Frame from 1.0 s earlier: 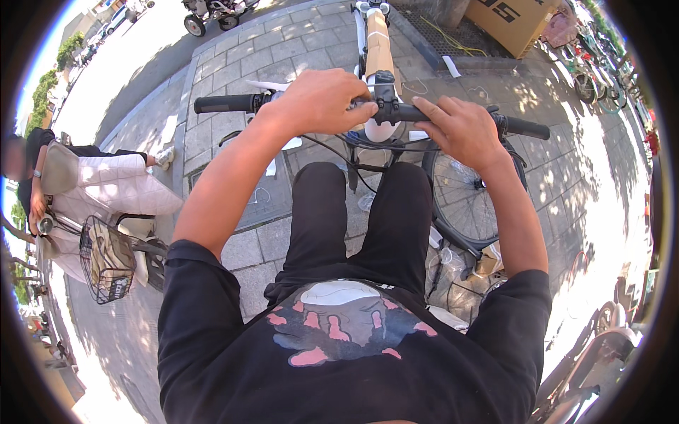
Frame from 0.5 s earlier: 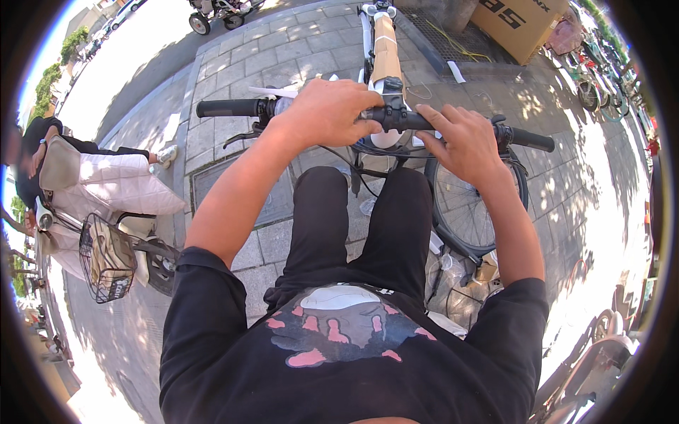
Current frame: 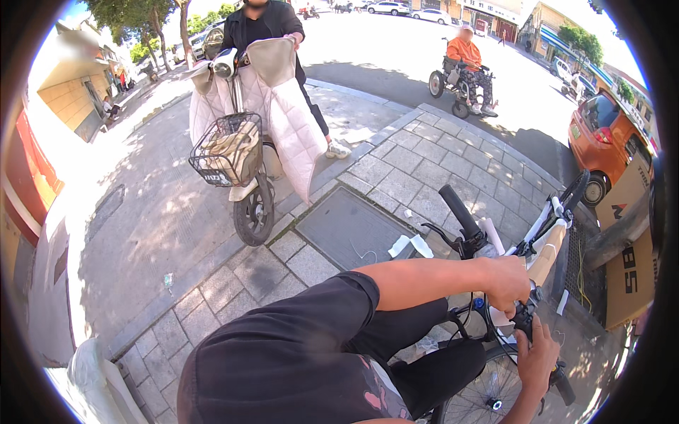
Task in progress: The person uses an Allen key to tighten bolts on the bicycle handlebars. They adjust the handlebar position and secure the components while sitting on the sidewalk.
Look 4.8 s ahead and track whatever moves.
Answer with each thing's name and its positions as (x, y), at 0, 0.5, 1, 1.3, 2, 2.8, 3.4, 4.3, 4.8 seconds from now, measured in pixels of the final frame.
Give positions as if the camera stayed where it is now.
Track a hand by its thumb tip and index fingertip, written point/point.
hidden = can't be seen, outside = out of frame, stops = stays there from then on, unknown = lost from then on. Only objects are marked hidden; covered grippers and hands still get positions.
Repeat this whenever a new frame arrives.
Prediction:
silver L-shaped Allen key: hidden hidden hidden hidden (526, 309) (532, 284) (563, 274) (560, 304) (560, 311)
black bicycle handlebar: (523, 314) (519, 320) (517, 321) (515, 324) (509, 328) (522, 314) (523, 308) (518, 315) (515, 324)
left hand: (505, 316)/(508, 304) (501, 326)/(506, 308) (498, 330)/(505, 311) (497, 332)/(508, 315) (494, 329)/(504, 314) (510, 314)/(524, 299) (512, 308)/(528, 291) (506, 316)/(525, 300) (502, 323)/(522, 308)
right hand: (521, 337)/(537, 317) (518, 339)/(533, 323) (517, 341)/(530, 321) (515, 344)/(529, 323) (511, 344)/(522, 324) (545, 293)/(540, 286) (572, 305)/(574, 299) (547, 333)/(553, 329) (546, 340)/(550, 337)

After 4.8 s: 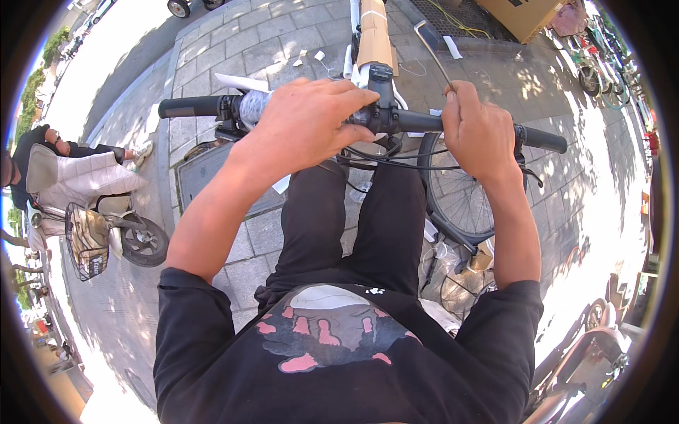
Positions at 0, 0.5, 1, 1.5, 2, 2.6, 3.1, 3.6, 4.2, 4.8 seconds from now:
silver L-shaped Allen key: (434, 57) (442, 62) (418, 76) (419, 81) (424, 75) (432, 71) (434, 68) (434, 65) (420, 64) (425, 58)
black bicycle handlebar: (386, 120) (387, 126) (378, 147) (382, 150) (387, 143) (388, 138) (389, 134) (391, 128) (385, 124) (380, 115)
left hand: (365, 135)/(371, 98) (343, 138)/(353, 110) (322, 156)/(350, 133) (322, 160)/(356, 136) (328, 156)/(358, 130) (332, 147)/(355, 122) (340, 144)/(357, 117) (375, 146)/(371, 109) (368, 137)/(366, 107) (363, 129)/(375, 99)
right hand: (451, 100)/(454, 93) (452, 107)/(456, 98) (436, 120)/(437, 113) (431, 125)/(433, 118) (439, 119)/(438, 111) (445, 115)/(446, 108) (449, 109)/(449, 104) (450, 105)/(452, 100) (442, 104)/(449, 101) (445, 98)/(451, 95)

